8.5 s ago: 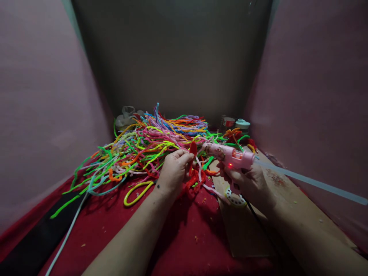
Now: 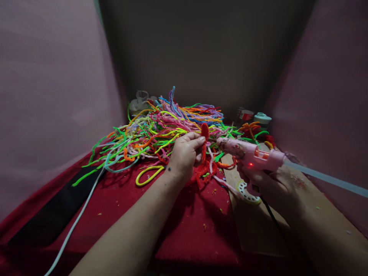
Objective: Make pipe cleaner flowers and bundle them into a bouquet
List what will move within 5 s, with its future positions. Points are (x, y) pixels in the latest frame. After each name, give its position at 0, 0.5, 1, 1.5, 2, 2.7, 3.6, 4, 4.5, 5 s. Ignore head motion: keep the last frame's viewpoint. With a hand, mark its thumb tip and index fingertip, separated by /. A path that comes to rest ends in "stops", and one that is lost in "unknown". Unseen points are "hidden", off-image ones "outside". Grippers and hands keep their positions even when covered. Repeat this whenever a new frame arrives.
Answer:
pink hot glue gun: (254, 156) (256, 156) (255, 157) (263, 154) (302, 158) hidden hidden (305, 183) stops
red pipe cleaner petal: (205, 132) (205, 132) (205, 132) (205, 132) (201, 130) (202, 128) (212, 133) (221, 142) (225, 147) (225, 147)
red pipe cleaner petal: hidden hidden hidden hidden (243, 162) (243, 163) (236, 136) (231, 146) stops
left hand: (208, 140)/(204, 142) (208, 141)/(204, 142) (208, 141)/(203, 143) (208, 141)/(203, 143) (200, 137)/(200, 140) (202, 136)/(200, 139) (217, 142)/(210, 144) (223, 150)/(217, 155) (224, 154)/(219, 159) (224, 155)/(219, 160)
right hand: (243, 164)/(229, 145) (244, 163)/(231, 142) (243, 165)/(227, 143) (246, 165)/(237, 150) (284, 168)/(280, 160) (257, 176)/(249, 179) (238, 137)/(237, 139) (234, 146)/(235, 147) (235, 150)/(235, 151) (234, 149)/(234, 151)

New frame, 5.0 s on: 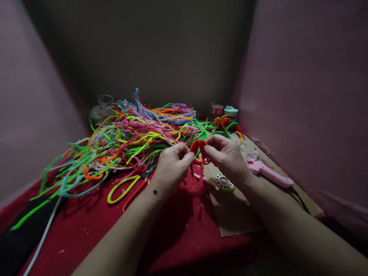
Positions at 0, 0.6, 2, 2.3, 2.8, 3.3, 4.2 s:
left hand: (195, 154)/(191, 161) (195, 155)/(192, 161) (193, 151)/(189, 158) (195, 151)/(192, 158) (196, 150)/(193, 157) (195, 147)/(190, 141) (191, 151)/(193, 148)
right hand: (204, 147)/(204, 149) (203, 148)/(203, 150) (197, 152)/(200, 156) (197, 152)/(200, 156) (193, 156)/(195, 161) (198, 160)/(200, 167) (196, 156)/(198, 168)

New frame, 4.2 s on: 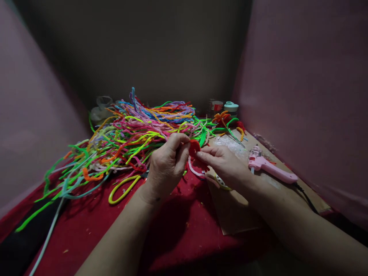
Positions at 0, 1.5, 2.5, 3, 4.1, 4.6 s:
red pipe cleaner petal: (197, 146) (199, 146) (201, 145) (199, 148) (201, 143) (202, 139)
left hand: (189, 149)/(191, 146) (190, 151)/(193, 149) (195, 155)/(194, 151) (192, 152)/(193, 151) (190, 146)/(188, 142) (193, 148)/(193, 147)
right hand: (194, 154)/(197, 166) (199, 155)/(203, 153) (199, 150)/(205, 154) (201, 156)/(205, 156) (212, 147)/(211, 149) (202, 147)/(206, 148)

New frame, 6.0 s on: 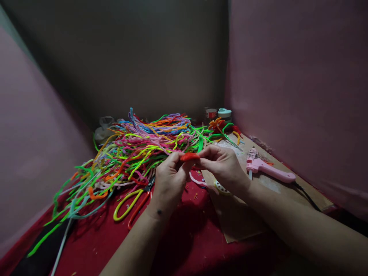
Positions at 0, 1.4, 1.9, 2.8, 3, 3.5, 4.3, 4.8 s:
red pipe cleaner petal: (189, 157) (193, 156) (193, 149) (188, 151) (188, 151) (189, 149) (177, 146) (180, 147)
red pipe cleaner petal: (192, 156) (195, 154) (196, 147) (193, 151) (193, 151) (194, 148) (182, 145) (185, 146)
left hand: (196, 161)/(192, 162) (189, 158)/(188, 157) (181, 151)/(179, 147) (192, 157)/(193, 160) (192, 158)/(191, 163) (196, 161)/(197, 159) (188, 157)/(187, 159) (188, 160)/(187, 157)
right hand: (196, 161)/(199, 161) (204, 158)/(200, 160) (198, 156)/(201, 156) (194, 160)/(199, 158) (195, 161)/(198, 158) (195, 161)/(200, 154) (234, 149)/(236, 156) (264, 169)/(257, 151)

